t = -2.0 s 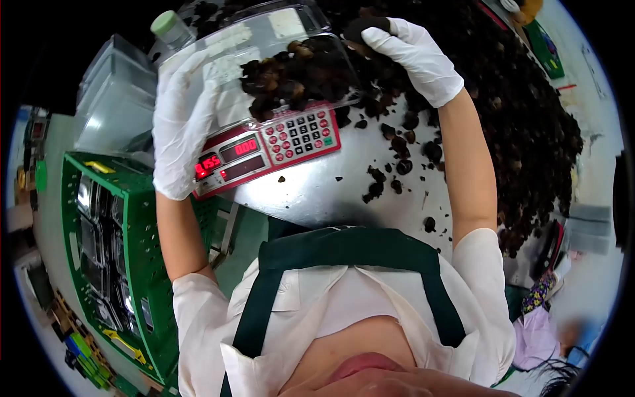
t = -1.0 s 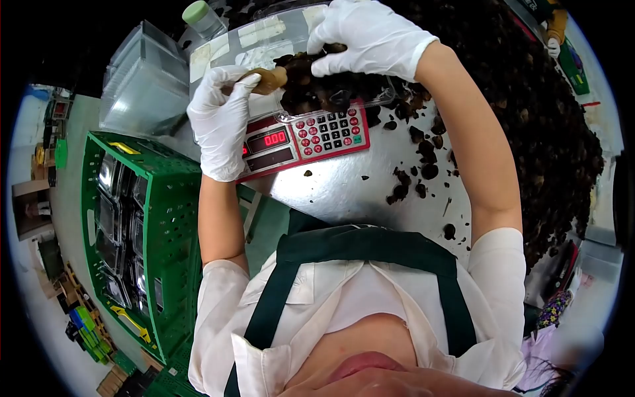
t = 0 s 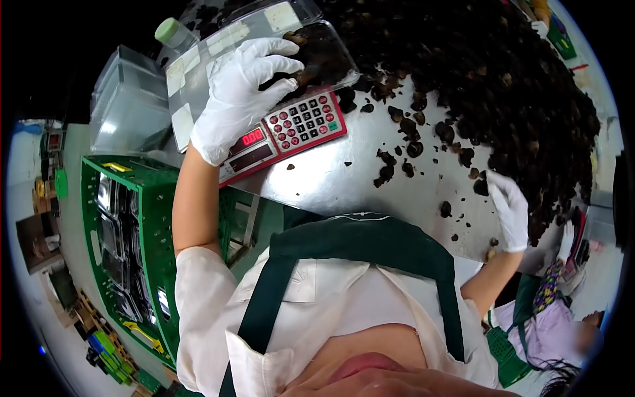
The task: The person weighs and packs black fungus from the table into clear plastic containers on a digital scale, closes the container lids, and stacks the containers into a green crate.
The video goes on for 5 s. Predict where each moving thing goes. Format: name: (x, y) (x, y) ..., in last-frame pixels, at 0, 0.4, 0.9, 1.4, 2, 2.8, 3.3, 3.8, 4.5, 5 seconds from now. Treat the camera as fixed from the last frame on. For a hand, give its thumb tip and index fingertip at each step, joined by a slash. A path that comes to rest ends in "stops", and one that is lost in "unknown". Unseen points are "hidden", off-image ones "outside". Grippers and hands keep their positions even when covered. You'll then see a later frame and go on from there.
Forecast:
clear plastic clamshell container: (301, 56) (301, 56) (301, 56) (301, 56) (301, 56) (301, 56) (299, 62) (297, 68) (291, 55) (264, 106)
small black fungus piece: (295, 67) (331, 113) (451, 222) hidden hidden hidden hidden hidden hidden hidden
left hand: (290, 84)/(300, 68) (330, 124)/(323, 116) (369, 173)/(378, 152) (265, 81)/(244, 45) (155, 121)/(139, 101) (208, 35)/(214, 21) unknown
right hand: (488, 187)/(487, 178) (359, 129)/(350, 111) (460, 225)/(457, 215) (441, 118)/(436, 108) (433, 72)/(427, 76) (318, 40)/(301, 7) unknown

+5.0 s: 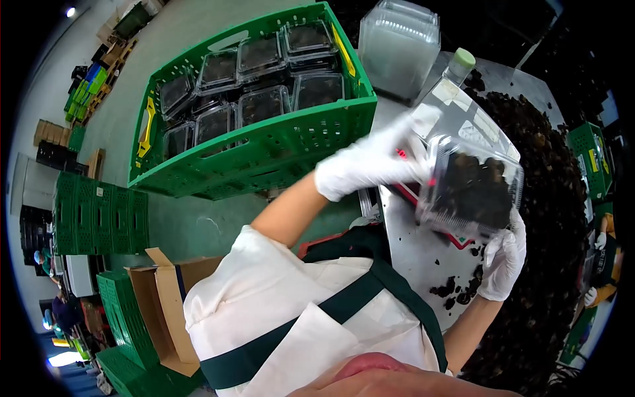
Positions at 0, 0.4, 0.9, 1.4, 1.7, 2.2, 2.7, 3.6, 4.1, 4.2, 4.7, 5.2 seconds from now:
clear plastic clamshell container: (471, 191) (348, 142) (316, 68) hidden hidden hidden hidden hidden hidden hidden hidden hidden
clear plastic clamshell container: hidden hidden hidden hidden (479, 13) (506, 209) (514, 226) (508, 197) (500, 181) (496, 174) (503, 184) (495, 173)
handful of black fungus: hidden hidden hidden hidden hidden hidden hidden (520, 326) (524, 296) (536, 301) (543, 243) (496, 180)
left hand: (429, 169)/(432, 111) (326, 114)/(340, 72) (320, 40)/(306, 42) (394, 26)/(386, 22) (452, 34)/(450, 28) (482, 208)/(501, 197) (480, 232)/(501, 224) (467, 205)/(487, 195) (474, 169)/(488, 160) (477, 151)/(487, 138) (485, 168)/(493, 150) (478, 150)/(495, 138)
right hand: (510, 231)/(506, 207) (490, 223)/(481, 201) (484, 319)/(484, 304) (458, 366)/(462, 357) (456, 388)/(462, 387) (416, 395)/(422, 395) (461, 354)/(470, 350) (515, 320)/(528, 322) (521, 293)/(528, 291) (538, 296)/(537, 299) (557, 227)/(551, 216) (497, 193)/(511, 156)

